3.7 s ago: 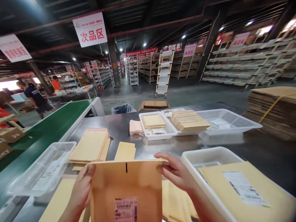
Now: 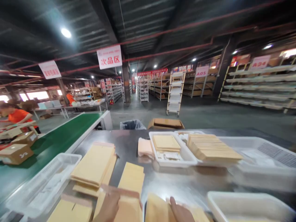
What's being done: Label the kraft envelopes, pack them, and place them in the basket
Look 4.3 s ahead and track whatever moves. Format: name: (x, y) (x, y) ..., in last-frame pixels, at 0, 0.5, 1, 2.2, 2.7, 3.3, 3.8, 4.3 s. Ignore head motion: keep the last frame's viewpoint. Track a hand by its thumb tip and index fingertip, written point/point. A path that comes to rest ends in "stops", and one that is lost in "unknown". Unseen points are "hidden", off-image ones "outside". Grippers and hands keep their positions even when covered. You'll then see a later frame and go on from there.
labeled kraft envelope: (119, 217) outside outside outside (152, 216) outside outside outside
small kraft packet: (162, 211) (165, 182) (143, 195) hidden hidden hidden hidden hidden
pink adhesive backing strips: hidden outside outside hidden hidden outside outside (180, 196)
right hand: (172, 212)/(168, 203) (182, 196)/(179, 192) (155, 200)/(152, 197) (168, 184)/(171, 183) (147, 211)/(146, 221) (206, 201)/(205, 198) (181, 205)/(170, 198) outside

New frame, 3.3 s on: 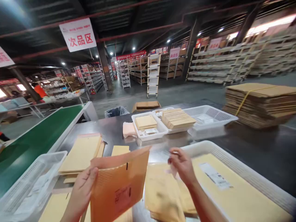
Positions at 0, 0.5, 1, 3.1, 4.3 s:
labeled kraft envelope: (119, 190) (125, 195) (126, 204) (229, 188) (229, 188)
labeled kraft envelope: hidden hidden hidden (112, 205) (126, 192)
small kraft packet: (162, 190) (162, 190) (162, 190) (161, 186) (135, 163)
pink adhesive backing strips: (174, 170) (160, 175) (150, 156) (176, 184) (164, 185)
left hand: (99, 167)/(105, 167) (95, 171)/(101, 167) (86, 184)/(93, 183) (108, 186)/(112, 177) (125, 179)/(126, 186)
right hand: (170, 154)/(170, 153) (152, 162)/(145, 159) (162, 171)/(156, 174) (153, 171)/(156, 171) (155, 161)/(153, 162)

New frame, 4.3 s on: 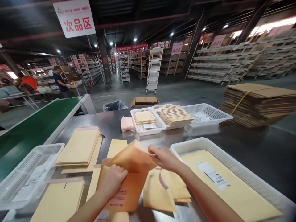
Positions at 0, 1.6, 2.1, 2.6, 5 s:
labeled kraft envelope: (124, 185) (128, 188) (118, 178) (127, 187) (211, 171)
labeled kraft envelope: (106, 213) hidden hidden hidden (109, 194)
small kraft packet: (158, 191) (158, 191) (158, 191) (158, 191) (157, 183)
pink adhesive backing strips: (163, 179) (151, 175) (159, 160) hidden (172, 176)
left hand: (123, 172)/(124, 179) (111, 170)/(115, 162) (98, 162)/(100, 156) (87, 173)/(92, 169) (101, 184)/(108, 168)
right hand: (155, 156)/(153, 157) (157, 153)/(156, 158) (161, 148)/(162, 149) (162, 158)/(154, 160) (150, 167)/(152, 167)

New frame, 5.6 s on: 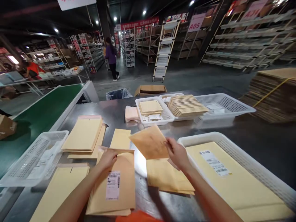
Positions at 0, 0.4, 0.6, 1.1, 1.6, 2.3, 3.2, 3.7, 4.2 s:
labeled kraft envelope: (115, 182) (129, 182) (130, 176) (135, 191) (137, 174) (135, 172) (112, 194) (129, 188) (136, 210)
small kraft packet: (149, 142) (143, 144) (144, 144) (149, 156) (142, 164) hidden hidden hidden hidden
pink adhesive backing strips: (173, 163) (165, 162) (168, 162) (188, 165) (194, 153) (168, 184) (167, 174) (166, 169) hidden
left hand: (115, 158)/(116, 160) (129, 168)/(128, 170) (130, 167)/(129, 169) (131, 168)/(131, 171) (135, 170)/(134, 174) (104, 160)/(99, 145) (93, 167)/(99, 161) (94, 162)/(98, 153) (88, 175)/(93, 180)
right hand: (163, 144)/(162, 145) (164, 139)/(163, 140) (167, 144)/(163, 144) (163, 142)/(159, 145) (161, 152)/(157, 157) (157, 163)/(158, 165) unknown

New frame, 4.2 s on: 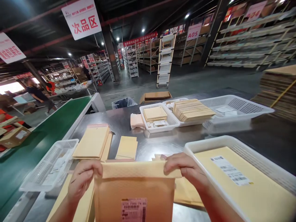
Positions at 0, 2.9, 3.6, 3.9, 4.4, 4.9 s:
labeled kraft envelope: (135, 197) (260, 181) stops
small kraft packet: (186, 190) (151, 135) (140, 161) hidden hidden hidden
pink adhesive backing strips: hidden (176, 165) (171, 167) (157, 187) (175, 167) (203, 180)
right hand: (178, 168)/(165, 173) (173, 138)/(171, 139) (169, 154)/(165, 146) (159, 162)/(158, 167) (140, 164)/(142, 166) (211, 155)/(210, 159)

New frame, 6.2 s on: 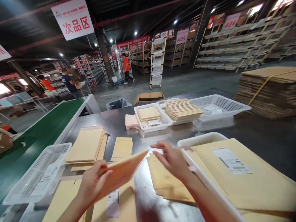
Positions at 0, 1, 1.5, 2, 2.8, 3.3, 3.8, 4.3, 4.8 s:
labeled kraft envelope: (120, 175) (214, 174) (242, 173) stops
labeled kraft envelope: (115, 202) (115, 202) (117, 190) (121, 188) (132, 183) (130, 161) (130, 169) (139, 172) (136, 176)
small kraft packet: (164, 176) (164, 176) (164, 159) (150, 141) (129, 156) hidden hidden hidden hidden
pink adhesive backing strips: (189, 165) (184, 169) (182, 170) (178, 174) (169, 171) (158, 189) (161, 186) (168, 172) (207, 171)
left hand: (108, 167)/(104, 167) (112, 169)/(113, 168) (111, 177)/(114, 172) unknown

